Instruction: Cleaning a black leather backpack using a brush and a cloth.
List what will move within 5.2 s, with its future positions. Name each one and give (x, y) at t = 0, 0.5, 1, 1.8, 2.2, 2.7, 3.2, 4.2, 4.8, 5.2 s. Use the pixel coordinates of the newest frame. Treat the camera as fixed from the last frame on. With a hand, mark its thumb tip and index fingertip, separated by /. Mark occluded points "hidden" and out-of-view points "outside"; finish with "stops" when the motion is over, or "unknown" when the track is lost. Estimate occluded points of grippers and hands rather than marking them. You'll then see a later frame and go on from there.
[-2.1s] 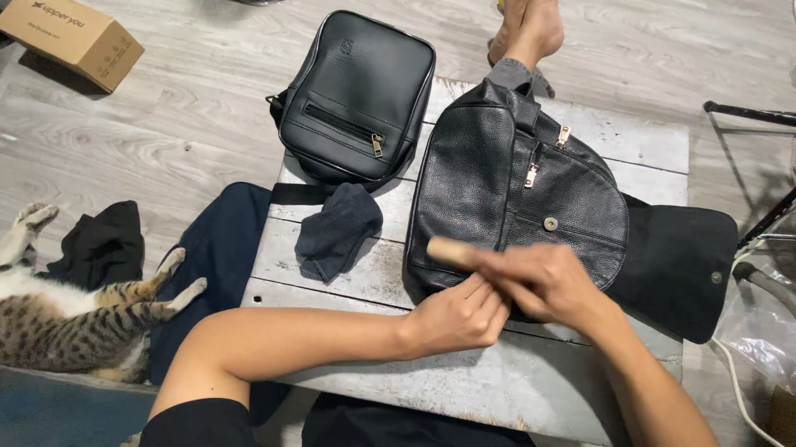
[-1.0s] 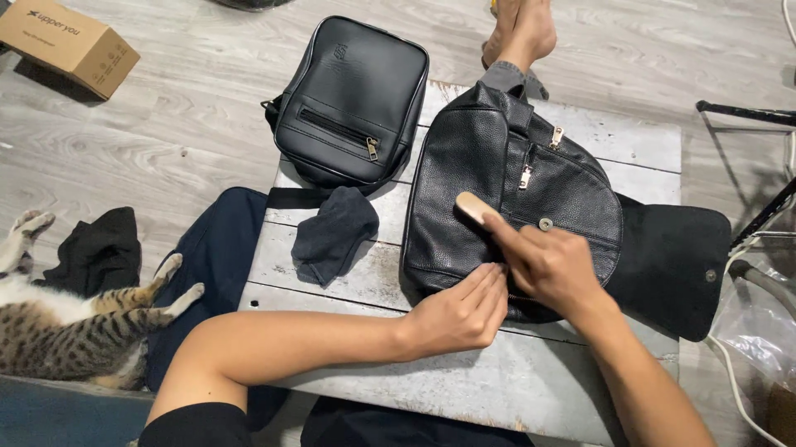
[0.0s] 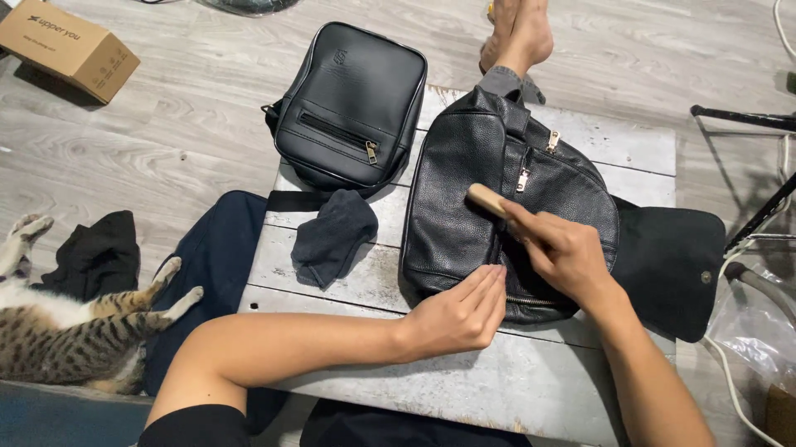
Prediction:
wooden brush with black bristles: (496, 205) (466, 245) (472, 235) (543, 189) hidden hidden hidden (540, 185) stops
dark blue-grey cloth: (335, 236) (335, 236) (335, 236) (348, 227) (476, 184) (462, 141) (451, 176) (441, 214) (440, 169) (435, 192)
left hand: (499, 301)/(505, 283) (495, 301)/(495, 289) (498, 302)/(501, 286) (357, 234)/(340, 200) (472, 250)/(468, 151) (471, 292)/(488, 264) (481, 286)/(492, 267) (473, 286)/(490, 264) (483, 284)/(494, 265) (486, 281)/(496, 265)
right hand: (521, 234)/(504, 206) (491, 271)/(462, 253) (501, 266)/(476, 250) (541, 214)/(548, 185) (454, 216)/(504, 137) (454, 148)/(446, 83) (462, 175)/(445, 138) (449, 217)/(434, 185) (444, 168)/(432, 129) (447, 194)/(435, 155)

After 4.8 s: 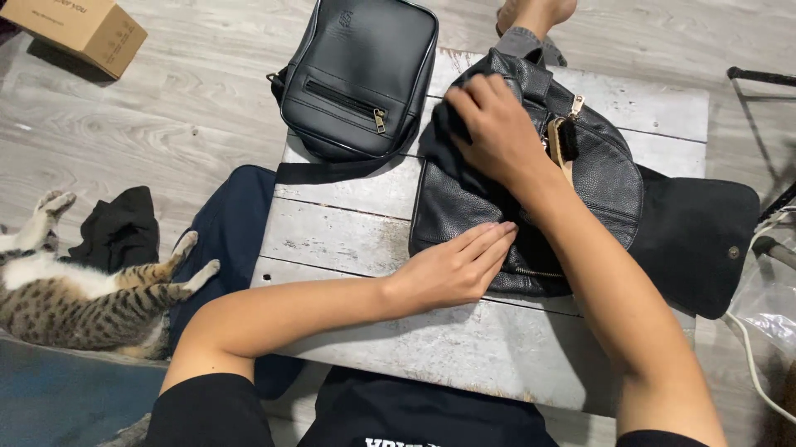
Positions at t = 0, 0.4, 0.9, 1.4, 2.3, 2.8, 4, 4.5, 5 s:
dark blue-grey cloth: (453, 137) (448, 161) (454, 149) (452, 176) (452, 201) (454, 194) (459, 233) (449, 243) (452, 223)
left hand: (498, 258)/(510, 239) (501, 256)/(511, 238) (498, 260)/(508, 243) (496, 256)/(508, 240) (497, 258)/(511, 239) (486, 261)/(501, 240) (455, 166)/(481, 145) (456, 170)/(484, 148) (446, 164)/(482, 140)
right hand: (457, 135)/(445, 92) (460, 163)/(448, 121) (460, 150)/(452, 113) (462, 174)/(453, 132) (462, 197)/(452, 158) (456, 188)/(454, 153) (477, 230)/(473, 189) (451, 243)/(435, 202) (464, 216)/(450, 174)

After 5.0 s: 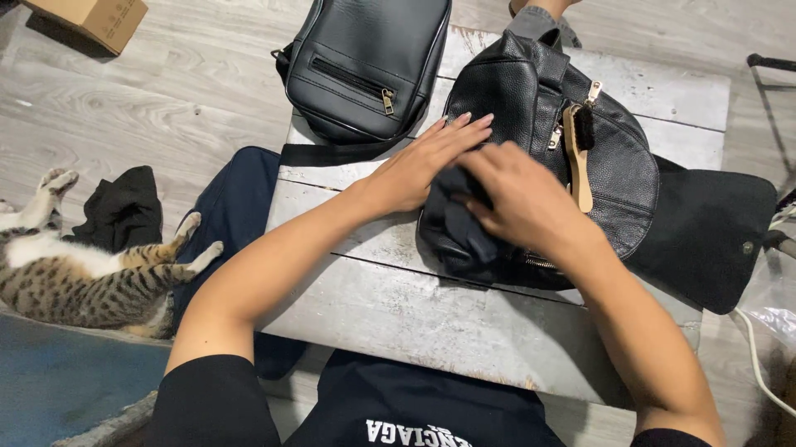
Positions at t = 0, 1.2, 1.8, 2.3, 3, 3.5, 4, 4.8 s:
dark blue-grey cloth: (460, 214) (470, 102) (453, 196) (452, 241) (464, 253) (452, 240) (458, 253) (442, 194)
left hand: (455, 153)/(493, 129) (450, 151)/(444, 145) (441, 128)/(451, 135) (442, 133)/(451, 138) (441, 133)/(449, 137) (440, 137)/(449, 140) (446, 137)/(456, 138) (465, 191)/(474, 131)
right hand: (472, 207)/(459, 164) (474, 83)/(480, 46) (459, 193)/(451, 146) (463, 240)/(437, 199) (480, 251)/(458, 207) (467, 238)/(451, 196) (486, 262)/(461, 220) (498, 181)/(485, 139)

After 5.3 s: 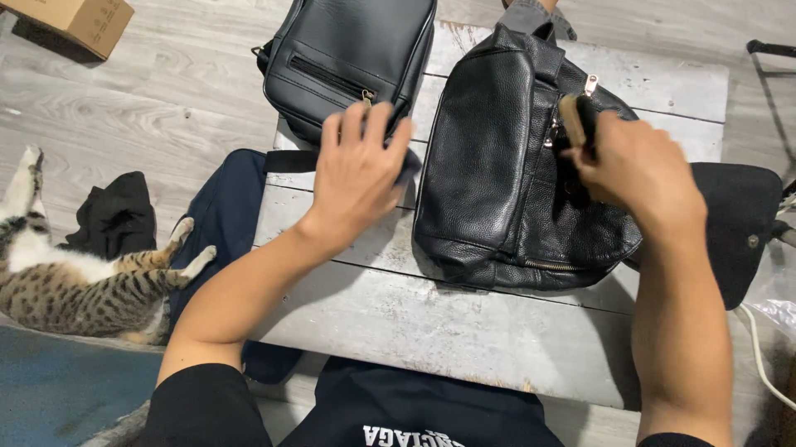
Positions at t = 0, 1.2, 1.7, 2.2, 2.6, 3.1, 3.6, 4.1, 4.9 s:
wooden brush with black bristles: (577, 130) (487, 130) (465, 197) (452, 188) (443, 236) (465, 177) (448, 230) (471, 174) (441, 244)
dark blue-grey cloth: (398, 176) (388, 191) stops
left hand: (400, 166)/(400, 119) (464, 110)/(451, 115) (462, 118)/(463, 101) (460, 120)/(458, 107) stops
right hand: (575, 154)/(610, 154) (519, 142)/(491, 117) (507, 214)/(458, 186) (486, 200)/(448, 168) (502, 238)/(434, 223) (511, 197)/(465, 160) (508, 240)/(446, 222) (520, 198)/(471, 157) (494, 252)/(434, 234)

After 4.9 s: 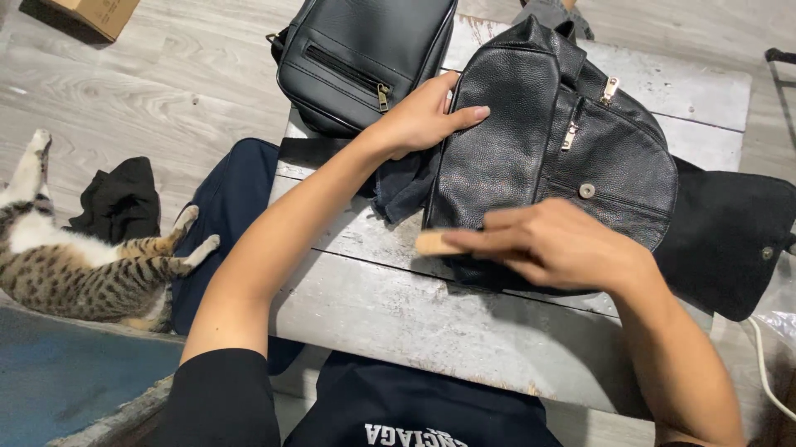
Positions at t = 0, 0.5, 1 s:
wooden brush with black bristles: (454, 242) (495, 160) (486, 100)
left hand: (480, 115)/(475, 101) (478, 115)/(473, 102) (445, 51)/(477, 107)
right hand: (508, 252)/(448, 232) (543, 179)/(498, 144) (525, 115)/(485, 90)

